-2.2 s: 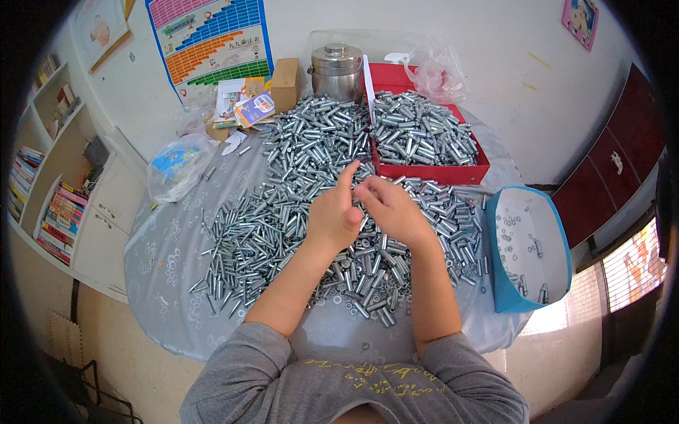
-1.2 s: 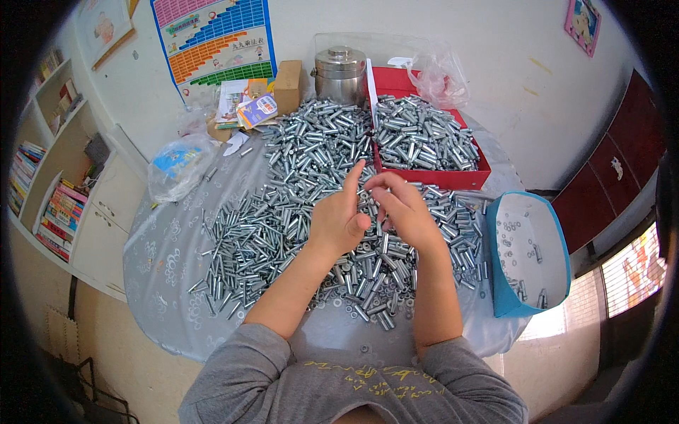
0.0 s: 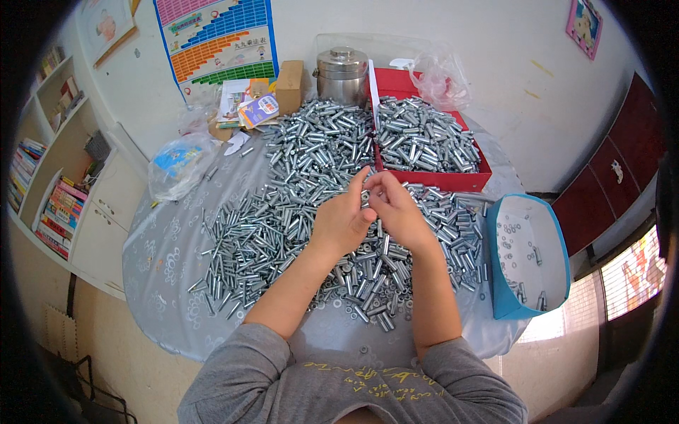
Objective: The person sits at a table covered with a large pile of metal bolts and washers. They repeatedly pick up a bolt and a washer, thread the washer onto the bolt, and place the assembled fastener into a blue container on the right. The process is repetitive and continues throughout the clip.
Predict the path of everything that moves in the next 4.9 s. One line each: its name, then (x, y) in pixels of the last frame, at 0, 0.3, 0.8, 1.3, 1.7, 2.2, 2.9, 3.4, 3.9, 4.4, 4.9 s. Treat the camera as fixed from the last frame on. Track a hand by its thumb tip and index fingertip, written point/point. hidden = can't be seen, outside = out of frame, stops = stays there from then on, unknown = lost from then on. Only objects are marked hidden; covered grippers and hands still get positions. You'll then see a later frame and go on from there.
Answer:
silver sleeve anchor bolt: (365, 199) (365, 199) (363, 197) (363, 199) (362, 195) (357, 191) (359, 198) (363, 203) (410, 188) (358, 200) hidden
left hand: (376, 212)/(360, 165) (374, 207)/(357, 167) (369, 202)/(354, 165) (364, 200)/(355, 166) (364, 198)/(350, 166) (364, 193)/(350, 166) (373, 201)/(351, 165) (382, 209)/(360, 172) (370, 195)/(348, 168) (377, 208)/(352, 163) (348, 177)/(314, 161)
right hand: (373, 192)/(368, 190) (381, 194)/(370, 192) (378, 183)/(384, 183) (363, 200)/(367, 198) (361, 199)/(362, 194) (392, 187)/(391, 180) (358, 204)/(358, 202) (367, 214)/(369, 206) (415, 195)/(416, 188) (367, 208)/(367, 200) (411, 200)/(416, 182)

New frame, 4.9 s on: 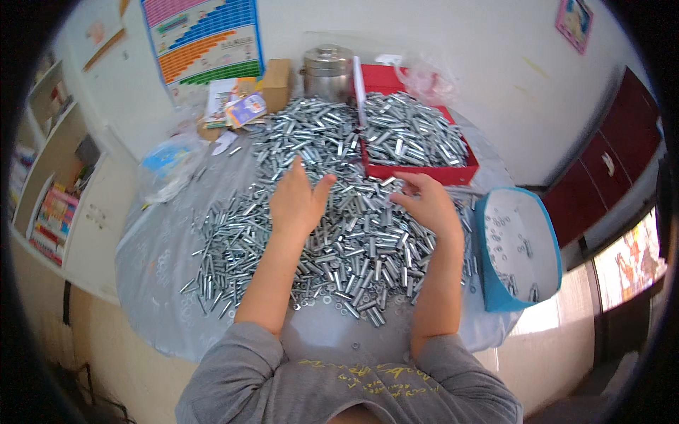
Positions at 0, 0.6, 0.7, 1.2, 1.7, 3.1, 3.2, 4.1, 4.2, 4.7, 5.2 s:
silver sleeve anchor bolt: (527, 248) (528, 247) (527, 246) hidden hidden (338, 195) (337, 198) (335, 197) (334, 197) (329, 191) (339, 189)
left hand: (332, 174)/(298, 160) (343, 177)/(338, 179) (342, 177)/(337, 180) (354, 184)/(352, 186) (342, 187)/(345, 172) (328, 184)/(335, 166) (322, 180)/(335, 167) (327, 184)/(330, 158) (324, 180)/(332, 159) (312, 165)/(335, 169) (333, 172)/(341, 171)
right hand: (396, 194)/(400, 177) (530, 239)/(536, 239) (526, 243)/(533, 245) (489, 192)/(494, 192) (328, 207)/(334, 189) (344, 185)/(344, 204) (344, 187)/(342, 203) (342, 189)/(342, 205) (343, 190)/(344, 204) (344, 192)/(347, 189) (357, 190)/(349, 176)

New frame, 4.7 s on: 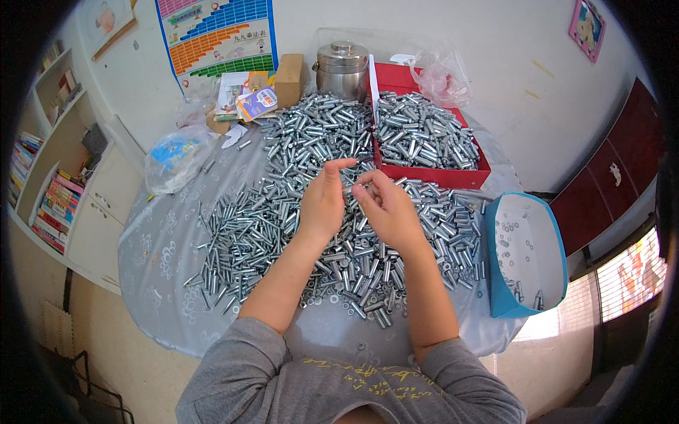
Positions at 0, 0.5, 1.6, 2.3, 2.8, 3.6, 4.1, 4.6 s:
silver sleeve anchor bolt: (349, 188) (358, 187) (361, 191) (362, 187) (375, 186) hidden hidden hidden
silver sleeve anchor bolt: (519, 290) (519, 290) (519, 290) (519, 290) (519, 290) (523, 292) (524, 293) (444, 199)
left hand: (329, 161)/(351, 166) (350, 169)/(357, 169) (359, 176)/(354, 166) (358, 174)/(350, 166) (358, 174)/(351, 167) (343, 175)/(314, 164) (361, 180)/(348, 177) (374, 196)/(375, 171)
right hand: (359, 190)/(362, 187) (372, 189)/(365, 174) (363, 186)/(358, 183) (367, 183)/(361, 180) (377, 179)/(373, 183) (494, 209)/(500, 192) (516, 284)/(526, 289) (460, 194)/(455, 186)

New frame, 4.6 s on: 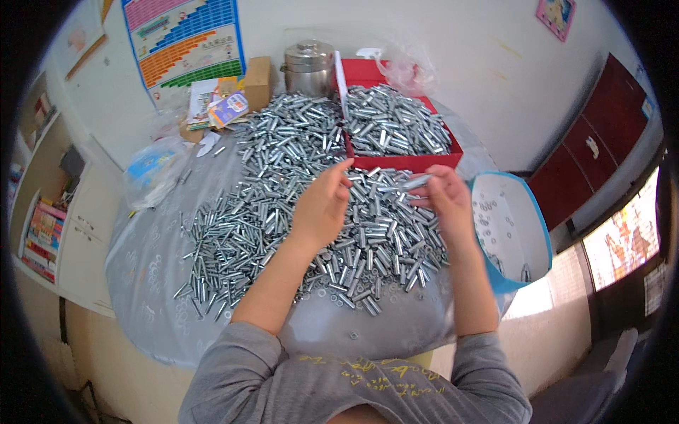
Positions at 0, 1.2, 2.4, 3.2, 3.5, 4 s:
silver sleeve anchor bolt: (417, 182) (341, 189) (347, 190) (343, 190) (347, 187) (339, 184)
left hand: (348, 187)/(348, 163) (357, 213)/(330, 165) (367, 213)/(334, 163) (364, 206)/(332, 164) (363, 202)/(330, 163) (354, 195)/(319, 157)
right hand: (433, 177)/(428, 170) (341, 189)/(344, 186) (353, 183)/(350, 184) (351, 183)/(352, 185) (364, 165)/(375, 165) (362, 178)/(362, 177)

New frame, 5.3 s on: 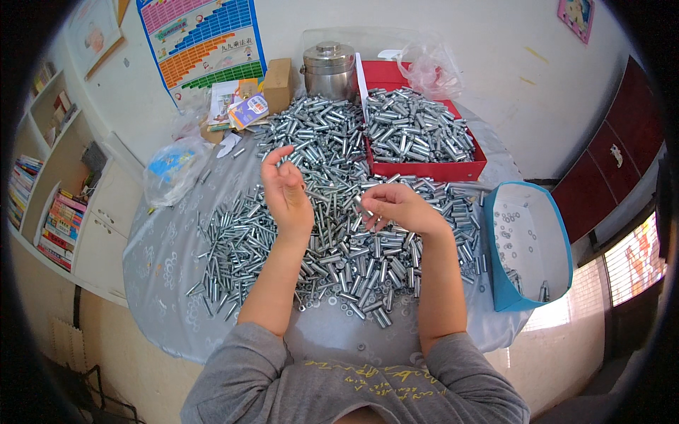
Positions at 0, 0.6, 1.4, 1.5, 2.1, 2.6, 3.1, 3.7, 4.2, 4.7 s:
silver sleeve anchor bolt: (515, 279) (515, 279) (521, 229) (490, 204) (337, 203) (341, 204) (348, 204) (350, 197) stops
left hand: (293, 177)/(296, 151) (284, 167)/(307, 153) (315, 172)/(328, 161) (320, 183)/(329, 161) (360, 203)/(334, 154) (363, 234)/(328, 150) (362, 212)/(335, 151) (364, 204)/(335, 151) (367, 202)/(334, 152) (369, 195)/(336, 155)
right hand: (364, 203)/(359, 209) (511, 220)/(516, 214) (517, 238)/(519, 232) (491, 221)/(491, 212) (342, 197)/(341, 189) (352, 191)/(351, 174) (358, 196)/(355, 170) (362, 191)/(353, 181) (358, 190)/(352, 178) (358, 188)/(350, 176)

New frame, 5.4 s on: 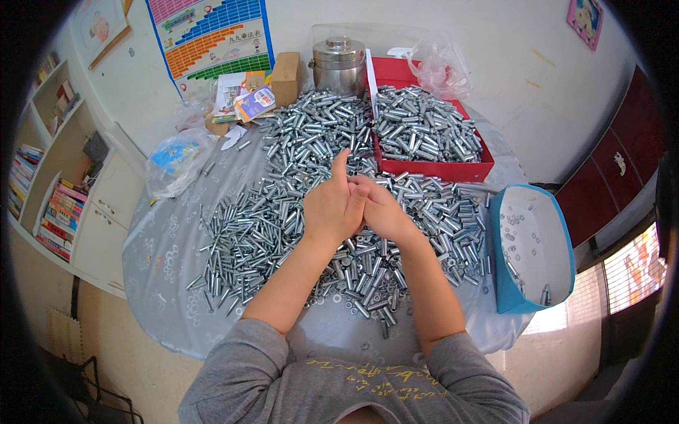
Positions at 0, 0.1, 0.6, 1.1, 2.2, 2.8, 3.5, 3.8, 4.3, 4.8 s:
silver sleeve anchor bolt: (511, 269) (511, 269) (511, 269) (511, 269) (367, 205) (356, 195) (354, 195) (356, 194) (358, 194) (355, 187)
left hand: (366, 180)/(341, 151) (365, 181)/(338, 151) (360, 193)/(329, 143) (353, 171)/(314, 155) (390, 226)/(360, 151) (373, 214)/(341, 147) (375, 212)/(348, 148) (374, 209)/(346, 149) (378, 203)/(351, 151) (376, 194)/(349, 151)
right hand: (351, 185)/(345, 189) (356, 182)/(351, 186) (344, 195)/(344, 209) (441, 175)/(448, 167) (379, 199)/(373, 186) (369, 184)/(359, 172) (367, 183)/(354, 179) (370, 183)/(356, 173) (373, 178)/(360, 169) (368, 182)/(358, 171)

